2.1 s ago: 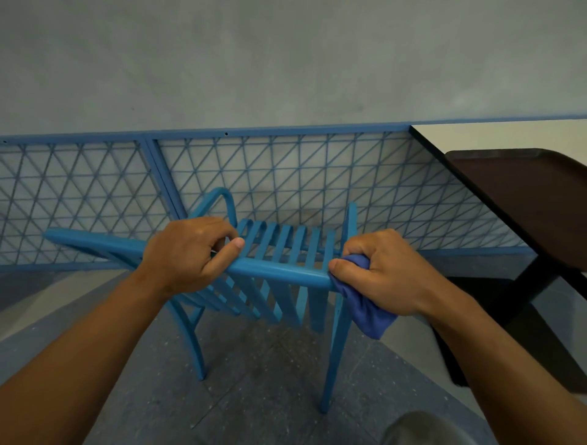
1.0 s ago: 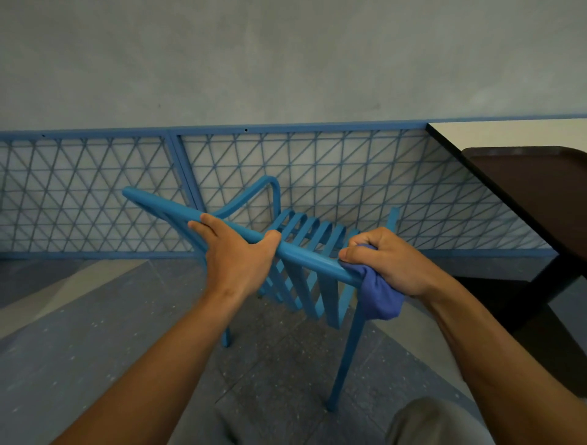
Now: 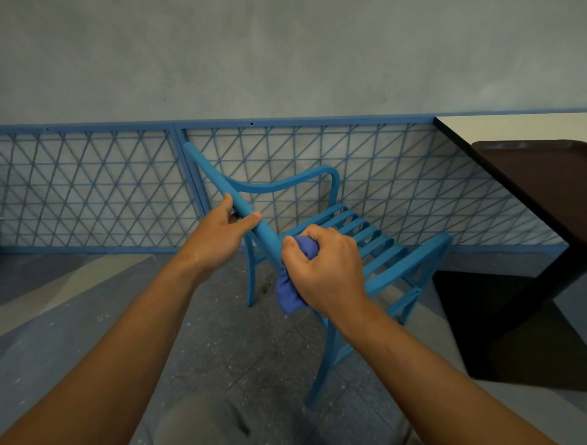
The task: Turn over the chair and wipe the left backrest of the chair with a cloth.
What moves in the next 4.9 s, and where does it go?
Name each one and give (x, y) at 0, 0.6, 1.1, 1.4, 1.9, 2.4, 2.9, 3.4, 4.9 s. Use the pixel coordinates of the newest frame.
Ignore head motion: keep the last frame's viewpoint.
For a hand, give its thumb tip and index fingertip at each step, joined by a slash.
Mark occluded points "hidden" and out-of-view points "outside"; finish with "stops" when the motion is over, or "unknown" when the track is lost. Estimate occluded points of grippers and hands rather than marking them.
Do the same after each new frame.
blue slatted armchair: (316, 248) (295, 249) (290, 248) (284, 246) (277, 242) (270, 244) (271, 246) (268, 245) (264, 244)
purple-blue cloth: (293, 278) (234, 251) (266, 278) (257, 279) (231, 265) (223, 262) (208, 265) (210, 273) (254, 273)
left hand: (258, 212)/(255, 203) (212, 210)/(218, 202) (219, 236)/(203, 211) (192, 228)/(183, 203) (185, 226)/(189, 202) (180, 229)/(190, 206) (182, 230)/(190, 207) (182, 230)/(190, 206) (228, 265)/(228, 257)
right hand: (288, 238)/(307, 262) (230, 210)/(244, 233) (250, 239)/(249, 249) (239, 244)/(237, 250) (220, 246)/(216, 242) (212, 237)/(210, 238) (207, 238)/(203, 236) (209, 253)/(211, 242) (251, 268)/(250, 265)

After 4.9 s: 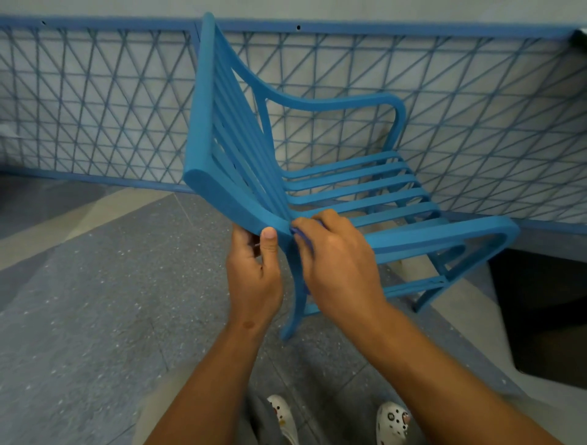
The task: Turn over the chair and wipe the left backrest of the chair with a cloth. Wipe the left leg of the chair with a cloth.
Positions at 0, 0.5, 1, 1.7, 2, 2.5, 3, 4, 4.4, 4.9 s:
blue slatted armchair: (321, 197) (326, 200) (332, 199) (332, 201) (330, 200) (337, 204) (347, 203) (350, 204) (350, 205) (337, 204)
purple-blue cloth: (301, 238) (386, 252) (314, 265) (350, 262) (292, 256) (396, 258) (405, 262) (454, 252) (378, 261) (457, 262)
left hand: (266, 223)/(266, 212) (284, 228)/(281, 216) (289, 234)/(287, 225) (272, 228)/(281, 226) (254, 225)/(266, 226) (283, 239)/(280, 271) (354, 253)/(356, 235) (361, 248)/(361, 234) (332, 249)/(335, 234) (313, 248)/(316, 231)
right hand: (298, 231)/(295, 226) (378, 232)/(373, 218) (318, 240)/(310, 227) (348, 249)/(341, 232) (295, 235)/(287, 216) (392, 246)/(384, 241) (404, 249)/(392, 237) (455, 240)/(444, 225) (380, 254)/(370, 235) (464, 248)/(452, 233)

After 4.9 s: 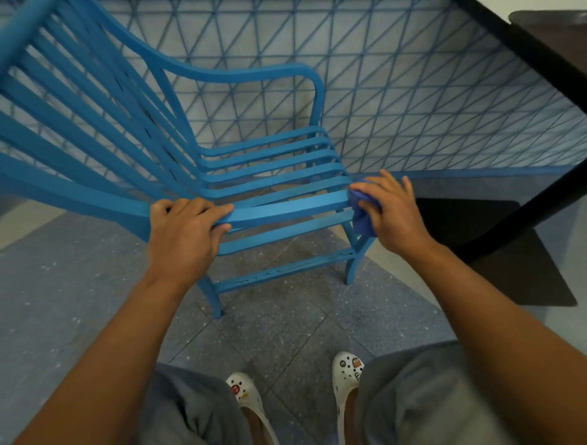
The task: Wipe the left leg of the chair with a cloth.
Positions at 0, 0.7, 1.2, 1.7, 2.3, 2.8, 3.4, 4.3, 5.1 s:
blue slatted armchair: (238, 174) (234, 181) (217, 198) (215, 198) (221, 195) (224, 193) (227, 192) stops
purple-blue cloth: (361, 213) (243, 230) (212, 283) (191, 272) (196, 283) (193, 290) (187, 275) (201, 289) (211, 304)
left hand: (223, 222)/(224, 205) (136, 254)/(141, 246) (140, 231)/(151, 227) (154, 237)/(155, 226) (160, 239)/(160, 228) (172, 245)/(171, 235) (177, 251)/(178, 241) (194, 263)/(193, 263) (196, 263)/(195, 265)
right hand: (365, 199)/(355, 187) (246, 222)/(238, 215) (204, 266)/(206, 253) (188, 248)/(185, 245) (194, 258)/(191, 256) (196, 263)/(190, 261) (190, 248)/(183, 243) (208, 271)/(207, 266) (218, 286)/(214, 286)

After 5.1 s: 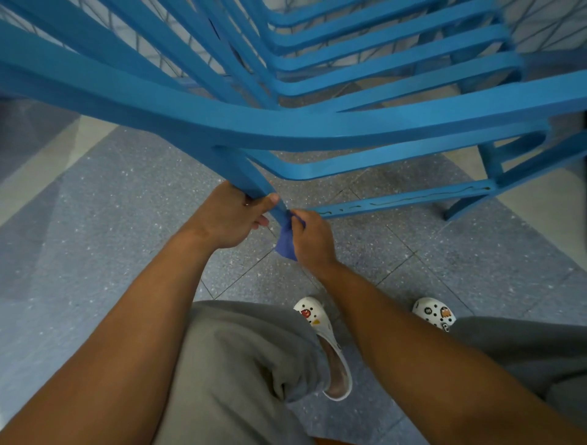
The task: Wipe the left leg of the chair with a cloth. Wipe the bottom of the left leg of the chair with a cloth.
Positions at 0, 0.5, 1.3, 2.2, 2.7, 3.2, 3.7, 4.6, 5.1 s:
blue slatted armchair: (312, 87) (309, 86) (314, 85) (314, 85) (314, 85) (314, 85) (314, 85) (325, 85) (326, 82)
purple-blue cloth: (287, 238) (295, 235) (360, 237) (331, 218) (312, 217) (349, 229) (347, 221) (349, 209) (353, 207)
left hand: (274, 193)/(271, 193) (279, 204)/(279, 193) (314, 243)/(301, 221) (304, 249)/(293, 211) (305, 246)/(296, 217) (331, 212)/(347, 210) (345, 218)/(351, 204) (352, 216)/(345, 189) (355, 206)/(351, 215)
right hand: (296, 218)/(290, 216) (302, 215)/(300, 214) (356, 231)/(358, 221) (332, 211)/(331, 212) (318, 220)/(313, 213) (355, 213)/(344, 214) (372, 223)/(362, 209) (495, 122)/(483, 89) (487, 111)/(476, 86)

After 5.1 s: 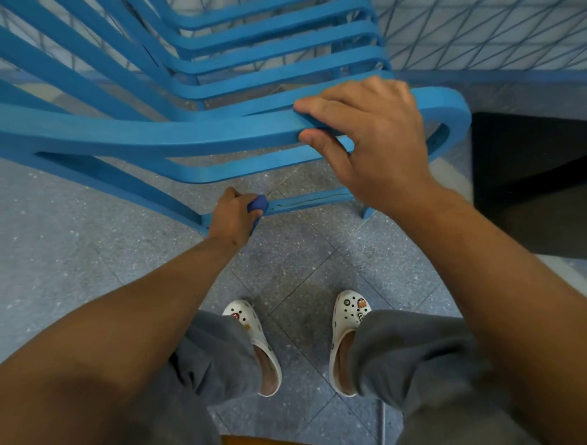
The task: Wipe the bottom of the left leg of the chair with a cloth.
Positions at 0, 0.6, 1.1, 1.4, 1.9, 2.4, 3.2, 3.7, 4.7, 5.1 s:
blue slatted armchair: (225, 87) (230, 88) (236, 85) (233, 83) (235, 84) (241, 86) (231, 91) stops
purple-blue cloth: (258, 208) (282, 205) (295, 202) (322, 198) (335, 191) (326, 194) (305, 220) (332, 222) (342, 209) (352, 207)
left hand: (260, 207)/(257, 217) (280, 207)/(281, 217) (294, 208)/(291, 213) (324, 201)/(323, 195) (337, 194)/(332, 200) (328, 199)/(325, 191) (306, 205)/(306, 205) (324, 204)/(335, 204) (306, 217)/(308, 197) (310, 218)/(313, 195)
right hand: (306, 125)/(303, 102) (362, 115)/(355, 96) (368, 114)/(366, 96) (370, 115)/(367, 97) (369, 113)/(366, 97) (370, 111)/(367, 96) (324, 224)/(330, 202) (333, 215)/(334, 197) (345, 202)/(349, 185) (355, 202)/(366, 186)

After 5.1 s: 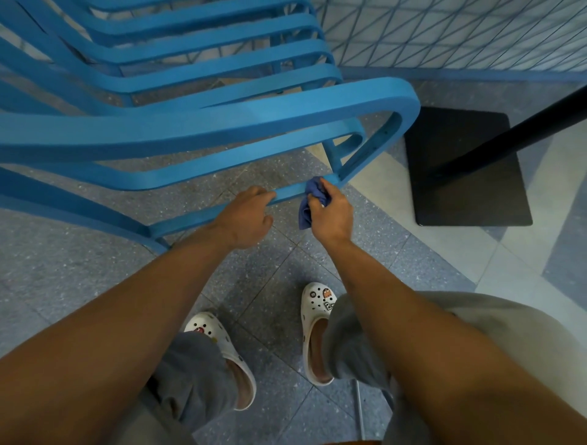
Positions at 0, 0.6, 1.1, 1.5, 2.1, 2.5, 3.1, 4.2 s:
purple-blue cloth: (312, 200) (328, 177) (327, 184) (332, 174) (342, 163) (332, 177) (318, 190) (361, 141)
left hand: (272, 215)/(272, 191) (273, 220)/(273, 196) (272, 221)/(270, 195) (272, 223)/(270, 196) (331, 204)/(346, 180) (317, 125)/(340, 87) (307, 109)/(338, 84) (299, 116)/(336, 84)
right hand: (315, 195)/(323, 178) (337, 166)/(331, 180) (331, 173)/(328, 186) (339, 164)/(332, 175) (348, 161)/(339, 172) (340, 167)/(333, 180) (325, 179)/(323, 191) (370, 125)/(356, 131)

